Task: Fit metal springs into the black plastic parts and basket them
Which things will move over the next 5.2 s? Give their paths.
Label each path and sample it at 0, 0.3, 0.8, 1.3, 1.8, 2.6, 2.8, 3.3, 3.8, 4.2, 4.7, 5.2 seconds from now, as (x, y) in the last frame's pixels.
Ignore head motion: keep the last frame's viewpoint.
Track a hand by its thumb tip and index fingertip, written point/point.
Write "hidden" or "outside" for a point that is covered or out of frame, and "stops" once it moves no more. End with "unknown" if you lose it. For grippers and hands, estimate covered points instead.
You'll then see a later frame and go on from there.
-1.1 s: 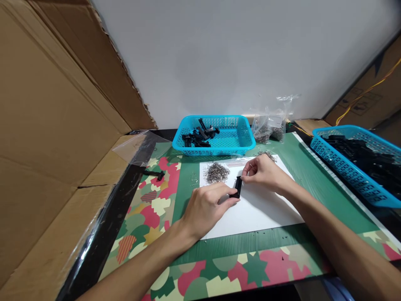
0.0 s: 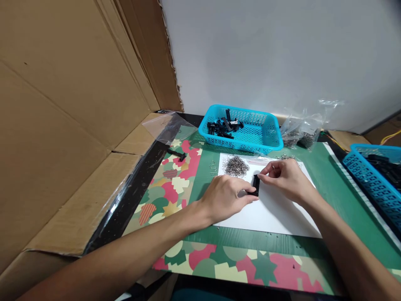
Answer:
black plastic part: (255, 186) (255, 186) (254, 185) (254, 185) (254, 184) (259, 192) (261, 190) (260, 191) (261, 192) (260, 193) (263, 185) (255, 178)
left hand: (257, 199)/(256, 192) (256, 197)/(254, 191) (256, 196)/(253, 190) (256, 196)/(254, 191) (253, 195)/(252, 190) (255, 200)/(261, 195) (255, 200)/(260, 195) (260, 199)/(264, 191) (260, 199)/(261, 193) (260, 199)/(260, 195) (256, 193)/(261, 185) (244, 181)/(250, 172)
right hand: (257, 176)/(263, 180) (256, 175)/(262, 180) (256, 174)/(261, 179) (255, 175)/(263, 181) (258, 174)/(262, 178) (286, 142)/(280, 167) (293, 138)/(284, 165) (287, 140)/(286, 167) (280, 143)/(282, 168) (275, 146)/(278, 169) (291, 147)/(287, 168) (264, 173)/(264, 177)

